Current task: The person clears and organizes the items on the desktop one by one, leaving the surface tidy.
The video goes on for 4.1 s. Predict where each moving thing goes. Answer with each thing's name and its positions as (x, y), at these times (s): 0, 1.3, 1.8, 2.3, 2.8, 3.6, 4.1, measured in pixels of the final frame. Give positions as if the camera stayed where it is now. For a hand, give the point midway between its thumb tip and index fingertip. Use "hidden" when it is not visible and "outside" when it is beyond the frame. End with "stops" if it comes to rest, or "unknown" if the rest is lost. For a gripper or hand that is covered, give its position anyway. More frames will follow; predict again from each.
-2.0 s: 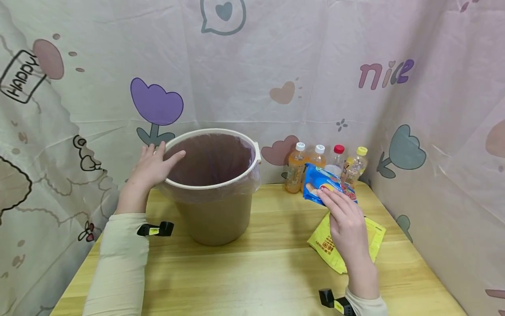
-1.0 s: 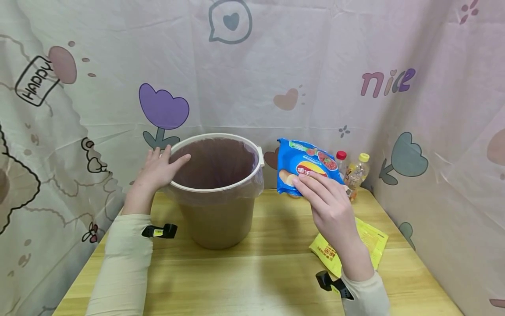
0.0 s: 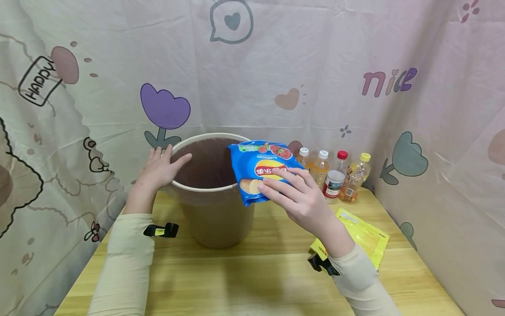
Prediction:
blue chip bag: (266, 170) (243, 177) (238, 172) (228, 176) (221, 175) (215, 178) hidden
right hand: (260, 193) (258, 187) (254, 178) (247, 176) (240, 180) (232, 179) (231, 181)

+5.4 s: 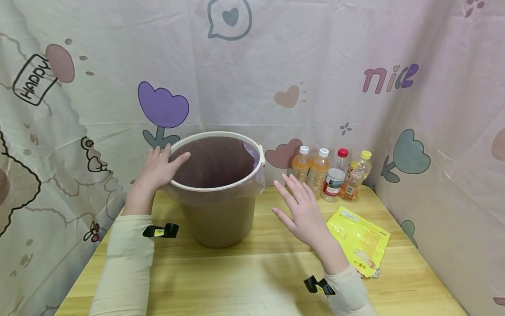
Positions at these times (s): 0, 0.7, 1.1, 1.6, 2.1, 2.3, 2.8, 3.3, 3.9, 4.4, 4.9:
right hand: (270, 197) (295, 212) (306, 223) (316, 237) (318, 247) (318, 248) (322, 249) (326, 246) (330, 244) (336, 242) (340, 239)

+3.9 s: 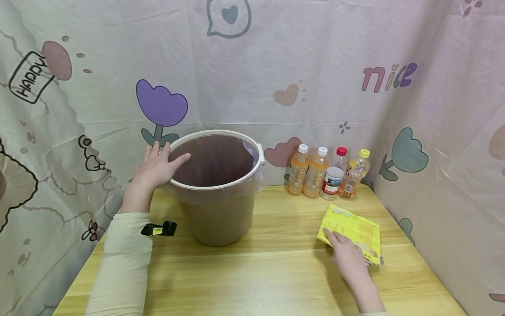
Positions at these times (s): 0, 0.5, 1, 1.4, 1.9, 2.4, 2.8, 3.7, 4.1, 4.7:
yellow snack bag: (351, 233) (353, 232) (353, 230) (348, 230) (342, 222) (335, 208) (331, 197) (323, 179) (320, 170) (305, 170)
right hand: (328, 242) (335, 240) (339, 237) (338, 230) (332, 221) (327, 206) (326, 194) (324, 172) (319, 165) (302, 166)

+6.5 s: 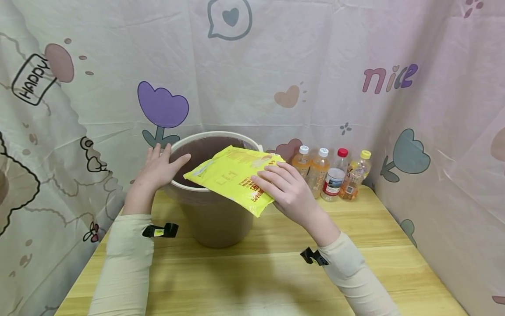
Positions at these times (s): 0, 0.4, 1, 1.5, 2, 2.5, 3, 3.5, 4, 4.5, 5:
right hand: (250, 183) (248, 177) (246, 177) (251, 183) (264, 186) (280, 186) (296, 185) (314, 189) (332, 187) (344, 178) (356, 168)

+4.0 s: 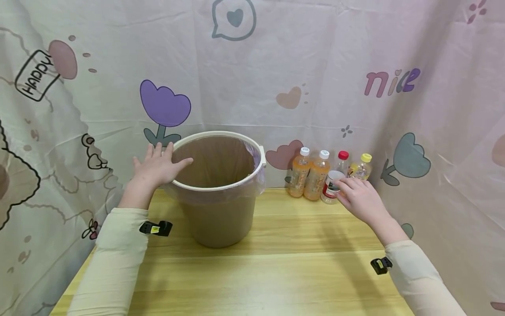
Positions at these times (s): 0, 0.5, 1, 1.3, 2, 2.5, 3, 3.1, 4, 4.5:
plastic bottle with yellow cap: (358, 174) (358, 174) (358, 174) (358, 174) (358, 174) (357, 176) (357, 176) (357, 176) (357, 180) (358, 185)
right hand: (332, 189) (345, 181) (356, 170) (360, 168) (365, 167) (361, 168) (360, 168) (360, 169) (360, 176) (364, 182)

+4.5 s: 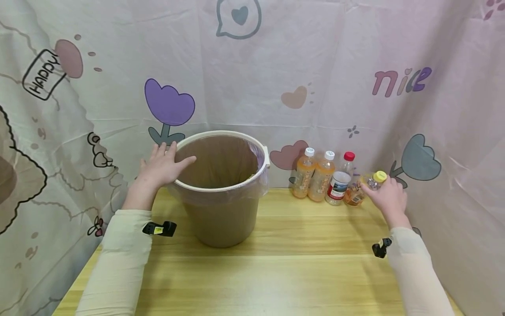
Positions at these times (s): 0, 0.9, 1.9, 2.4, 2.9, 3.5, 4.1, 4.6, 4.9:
plastic bottle with yellow cap: (364, 190) (364, 192) (356, 204) (346, 206) (335, 203) (318, 195) (305, 182) (301, 168) (297, 162)
right hand: (370, 184) (369, 194) (360, 209) (351, 211) (338, 210) (320, 202) (308, 189) (305, 176) (301, 170)

